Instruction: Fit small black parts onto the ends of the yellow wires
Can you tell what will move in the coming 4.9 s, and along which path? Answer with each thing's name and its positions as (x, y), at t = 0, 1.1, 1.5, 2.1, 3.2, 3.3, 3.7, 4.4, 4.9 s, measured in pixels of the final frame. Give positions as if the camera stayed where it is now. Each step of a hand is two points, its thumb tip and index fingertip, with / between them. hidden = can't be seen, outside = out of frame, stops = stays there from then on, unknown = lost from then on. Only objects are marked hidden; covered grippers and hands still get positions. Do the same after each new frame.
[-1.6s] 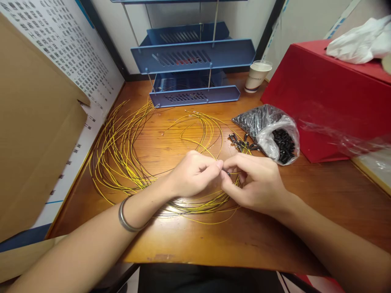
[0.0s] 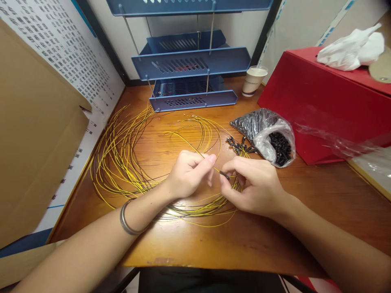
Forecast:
yellow and black wire pair: (191, 146) (180, 142) (177, 146) (171, 150) (164, 143) (163, 148) (157, 141) (156, 149) (153, 141)
left hand: (218, 157)/(211, 187) (206, 142)/(203, 176) (219, 156)/(209, 187) (227, 161)/(215, 185) (215, 149)/(208, 177) (220, 156)/(210, 180) (204, 144)/(205, 169) (207, 147)/(204, 177) (221, 159)/(212, 180)

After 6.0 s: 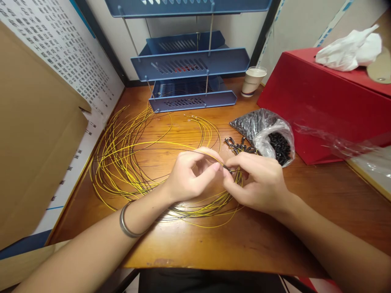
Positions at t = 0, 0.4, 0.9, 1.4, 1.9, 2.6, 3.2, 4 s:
yellow and black wire pair: (153, 142) (153, 136) (153, 136) (152, 143) (154, 143) (153, 156) (154, 166) (154, 167)
left hand: (221, 165)/(224, 168) (221, 166)/(224, 168) (221, 165)/(224, 167) (221, 167)/(222, 171) (214, 160)/(213, 164) (218, 165)/(224, 166) (223, 162)/(224, 164) (223, 164)/(224, 166)

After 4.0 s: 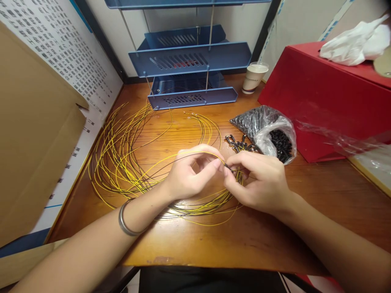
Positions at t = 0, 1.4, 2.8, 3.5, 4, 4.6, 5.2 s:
yellow and black wire pair: (153, 165) (152, 142) (150, 160) (149, 163) (147, 154) (131, 194) (115, 243)
left hand: (223, 162)/(225, 163) (216, 149)/(220, 156) (212, 152)/(220, 153) (224, 163)/(215, 184) (225, 161)/(216, 180) (223, 159)/(218, 168) (218, 156)/(215, 166)
right hand: (226, 167)/(229, 172) (228, 168)/(231, 172) (229, 167)/(230, 170) (224, 171)/(226, 174) (223, 172)/(224, 175) (224, 163)/(225, 166) (226, 161)/(227, 161)

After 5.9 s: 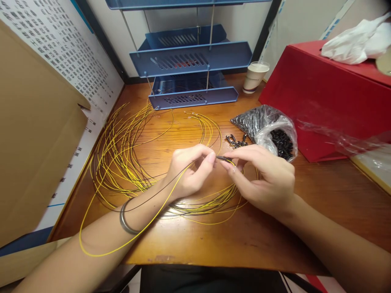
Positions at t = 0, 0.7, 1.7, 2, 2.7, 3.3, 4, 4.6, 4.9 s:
yellow and black wire pair: (113, 250) (107, 254) (105, 252) (102, 247) (99, 248) (99, 250) (99, 243) (108, 234) (100, 248)
left hand: (216, 156)/(215, 165) (214, 156)/(213, 165) (216, 157)/(214, 166) (215, 157)/(211, 168) (216, 157)/(212, 170) (217, 156)/(214, 166) (218, 155)/(218, 162) (221, 159)/(221, 164) (218, 156)/(221, 159)
right hand: (225, 164)/(224, 159) (224, 161)/(225, 159) (225, 161)/(224, 155) (226, 162)/(225, 153) (225, 163)/(224, 159) (224, 164)/(225, 159) (224, 165)/(225, 163) (221, 168)/(224, 167) (219, 164)/(222, 155)

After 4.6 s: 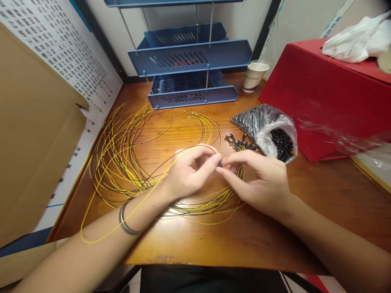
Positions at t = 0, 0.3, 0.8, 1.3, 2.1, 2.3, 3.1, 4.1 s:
yellow and black wire pair: (107, 235) (99, 249) (99, 241) (172, 145) (178, 197) (182, 201) (188, 219) hidden
small black sleeve: (220, 164) (222, 154) (229, 151) (251, 125) (273, 166) (246, 135) (240, 144) hidden
left hand: (221, 158)/(221, 164) (218, 155)/(221, 159) (223, 155)/(220, 161) (194, 121)/(198, 143) unknown
right hand: (221, 168)/(224, 167) (219, 164)/(222, 155) (222, 158)/(220, 154) (251, 125)/(246, 130) (275, 169)/(265, 174) (246, 142)/(243, 145) (245, 147)/(245, 149) (278, 142)/(274, 134)

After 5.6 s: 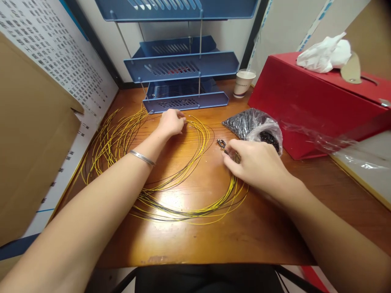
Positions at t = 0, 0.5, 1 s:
yellow and black wire pair: (200, 155) (204, 153) (213, 143)
small black sleeve: (226, 151) (235, 161) (254, 181)
left hand: (185, 120)/(185, 120) (182, 120)/(181, 120) (195, 126)/(193, 125)

